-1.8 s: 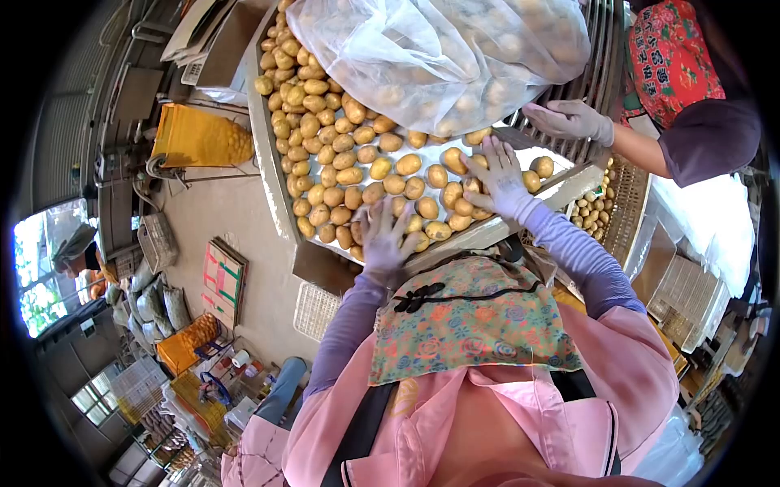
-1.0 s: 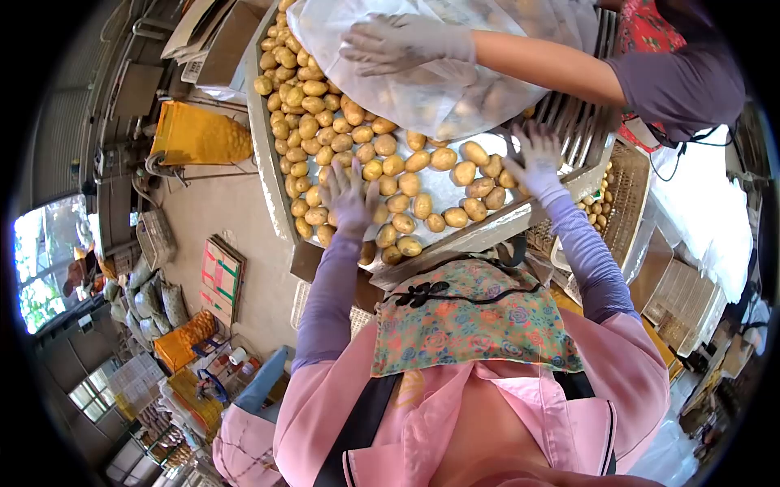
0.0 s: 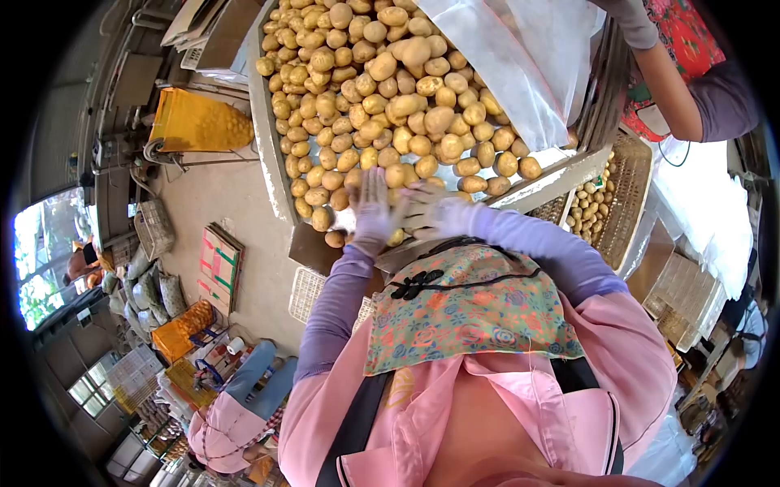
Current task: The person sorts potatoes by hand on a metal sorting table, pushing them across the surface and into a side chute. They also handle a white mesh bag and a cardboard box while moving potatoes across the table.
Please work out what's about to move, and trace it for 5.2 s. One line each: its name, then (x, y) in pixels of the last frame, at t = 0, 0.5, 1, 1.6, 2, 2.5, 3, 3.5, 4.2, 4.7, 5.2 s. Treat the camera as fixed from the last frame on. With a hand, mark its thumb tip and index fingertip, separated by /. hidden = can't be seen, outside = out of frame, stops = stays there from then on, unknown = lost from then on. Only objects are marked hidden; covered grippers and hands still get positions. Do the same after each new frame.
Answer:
pile of yellow potatoes: (384, 110) (391, 108) (403, 105) (415, 94) (407, 93) (417, 86) (413, 100) (408, 87) (419, 84) stops
left hand: (398, 193)/(380, 169) (397, 210)/(389, 180) (389, 166)/(363, 145) (351, 180)/(330, 160) (403, 216)/(390, 180) (401, 165)/(382, 143) (333, 226)/(318, 204) (384, 184)/(362, 152) (369, 232)/(358, 204) (386, 194)/(377, 163) (430, 198)/(426, 165)
right hand: (420, 231)/(403, 216) (463, 206)/(444, 179) (401, 247)/(384, 232) (410, 228)/(378, 213) (460, 177)/(443, 138) (429, 209)/(422, 197) (408, 231)/(381, 210) (494, 156)/(493, 125) (428, 215)/(405, 187) (465, 179)/(451, 158) (447, 146)/(440, 119)

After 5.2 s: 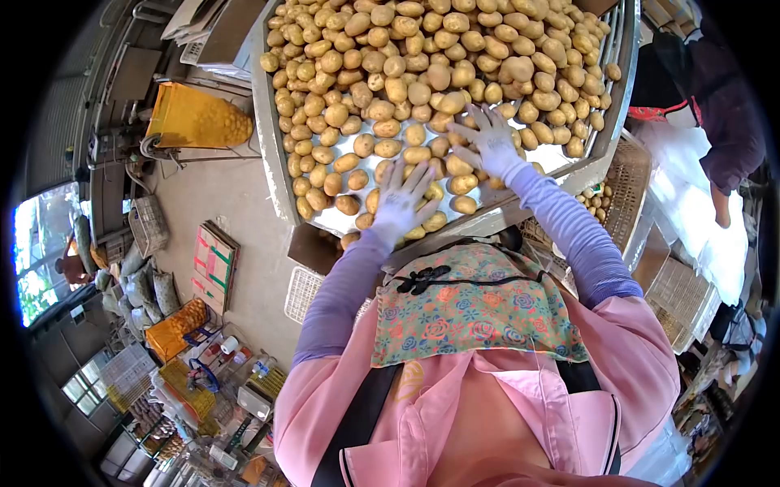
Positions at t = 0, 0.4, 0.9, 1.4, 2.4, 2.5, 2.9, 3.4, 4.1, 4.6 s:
left hand: (435, 200)/(432, 168) (366, 222)/(354, 194) (413, 156)/(397, 127) (372, 238)/(368, 209) (432, 154)/(410, 123) (433, 185)/(423, 153) (347, 222)/(329, 200) (372, 181)/(354, 148) (364, 232)/(357, 206) (417, 194)/(407, 162)
right hand: (454, 149)/(448, 122) (395, 218)/(385, 201) (529, 124)/(539, 99) (463, 203)/(445, 168) (430, 138)/(426, 102) (441, 157)/(431, 119) (433, 229)/(403, 197) (527, 118)/(526, 101) (465, 198)/(455, 164) (468, 215)/(450, 196)

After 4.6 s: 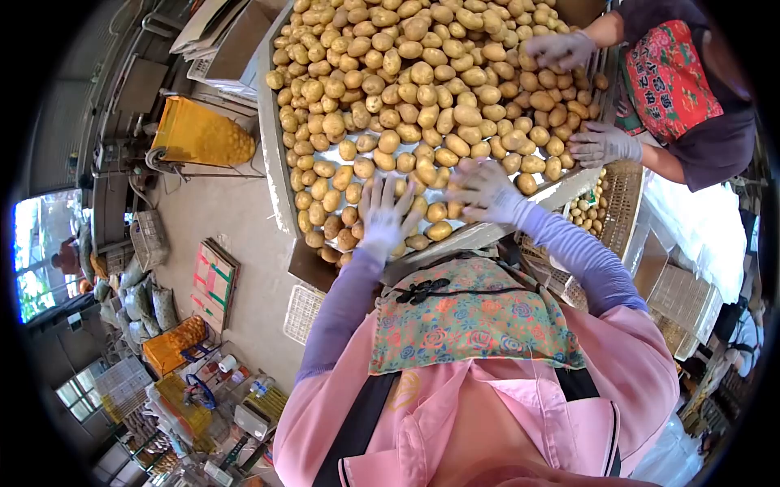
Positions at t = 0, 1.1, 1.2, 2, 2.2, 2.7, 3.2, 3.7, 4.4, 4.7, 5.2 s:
pile of yellow potatoes: (420, 97) (431, 98) (434, 99) (422, 97) (421, 93) (418, 122) (406, 126) (417, 101) (423, 109) (421, 101) (419, 83)
left hand: (414, 206)/(404, 175) (369, 250)/(367, 230) (357, 223)/(352, 202) (355, 217)/(352, 194) (405, 158)/(387, 138) (353, 262)/(356, 243) (410, 201)/(388, 175) (346, 198)/(329, 175) (341, 228)/(334, 206) (419, 187)/(403, 156) (420, 195)/(416, 167)
right hand: (463, 224)/(446, 206) (445, 222)/(414, 204) (422, 230)/(393, 218) (424, 225)/(409, 200) (433, 234)/(413, 217) (438, 235)/(401, 221) (434, 199)/(416, 188) (414, 216)/(396, 185) (402, 250)/(373, 236) (454, 182)/(443, 169) (450, 208)/(434, 175)

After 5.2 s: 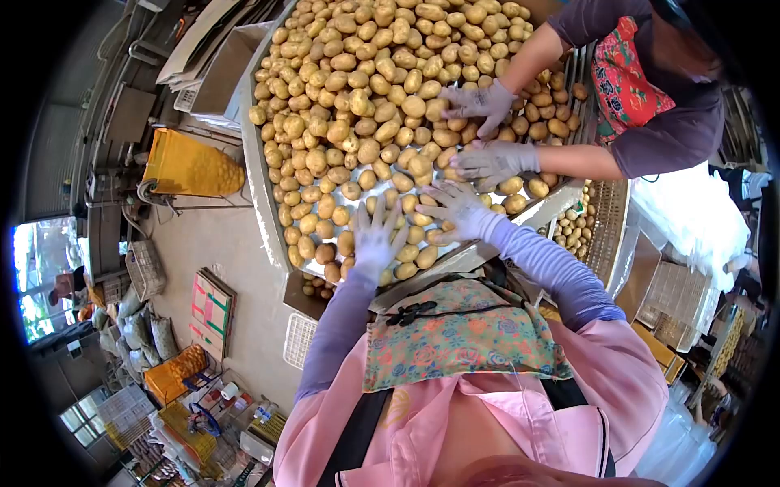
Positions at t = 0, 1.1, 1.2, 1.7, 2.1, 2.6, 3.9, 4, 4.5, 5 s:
cardboard box with clear plastic liner: hidden hidden hidden hidden hidden (434, 433) (405, 381) (396, 370) (330, 304) (322, 309)
pile of yellow potatoes: (396, 116) (384, 152) (383, 154) (358, 139) (363, 156) (355, 163) (366, 167) (366, 167) (366, 167) (371, 163)
left hand: (404, 226)/(398, 199) (340, 286)/(332, 265) (312, 282)/(297, 266) (386, 245)/(371, 225) (342, 294)/(332, 292) (449, 372)/(431, 366) (447, 350)/(444, 353) (444, 349)/(441, 351) (395, 317)/(392, 313) (340, 291)/(336, 288)
right hand: (434, 237)/(417, 205) (435, 247)/(406, 230) (417, 260)/(382, 248) (420, 254)/(400, 247) (397, 277)/(363, 268) (349, 285)/(330, 286) (346, 285)/(332, 285) (346, 285)/(331, 285) (347, 284)/(332, 283) (411, 261)/(389, 236)

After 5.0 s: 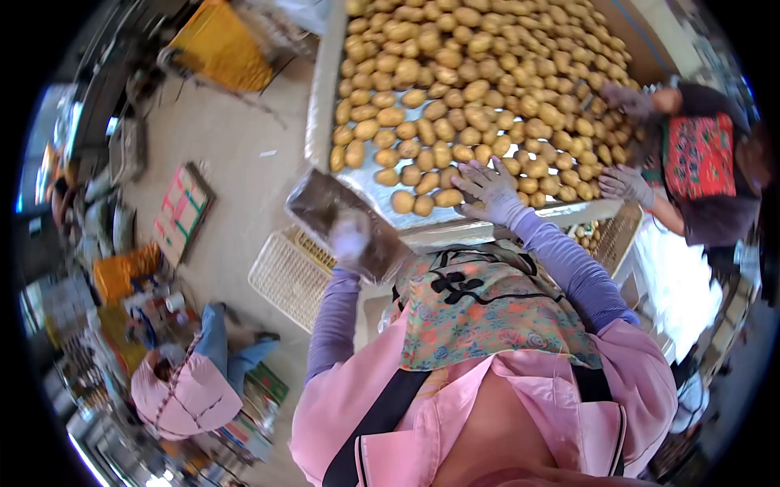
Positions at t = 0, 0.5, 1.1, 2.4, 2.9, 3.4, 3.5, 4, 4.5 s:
cardboard box with clear plastic liner: (349, 226) (379, 199) stops
pile of yellow potatoes: (475, 97) (508, 93) (503, 95) (496, 92) (500, 100) (496, 93) (490, 91) (503, 89) (502, 75)
left hand: (362, 217)/(359, 212) (461, 193)/(462, 159) (461, 178)/(464, 150) (462, 125)/(447, 99) (395, 203)/(397, 175) (436, 142)/(422, 107) (458, 118)/(435, 91) (400, 212)/(404, 183) (451, 164)/(457, 128)
right hand: (463, 207)/(453, 174) (509, 206)/(495, 174) (483, 217)/(476, 197) (547, 147)/(563, 120) (482, 209)/(472, 171) (528, 180)/(531, 154) (551, 168)/(565, 140) (477, 207)/(469, 173) (510, 200)/(502, 189)

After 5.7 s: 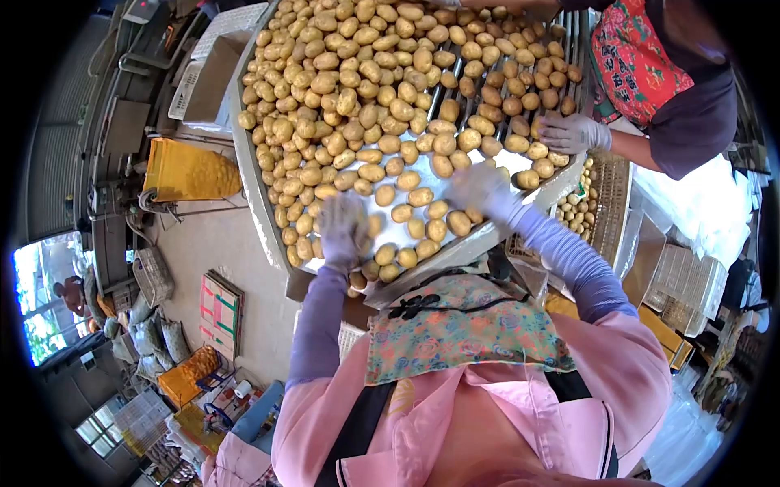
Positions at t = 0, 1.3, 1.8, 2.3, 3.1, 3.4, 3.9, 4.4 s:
pile of yellow potatoes: (378, 110) (372, 129) (367, 134) (366, 121) (367, 122) (371, 142) (382, 129) (375, 141)
left hand: (368, 219)/(354, 193) (352, 193)/(328, 174) (366, 280)/(356, 256) (381, 221)/(361, 201) (411, 208)/(388, 173) (368, 267)/(348, 241) (347, 191)/(320, 174) (346, 283)/(338, 268)
right hand: (460, 192)/(467, 196) (499, 163)/(501, 137) (431, 240)/(411, 208) (407, 263)/(386, 262) (369, 156)/(353, 130) (417, 182)/(399, 152) (377, 271)/(352, 256) (396, 253)/(371, 241)

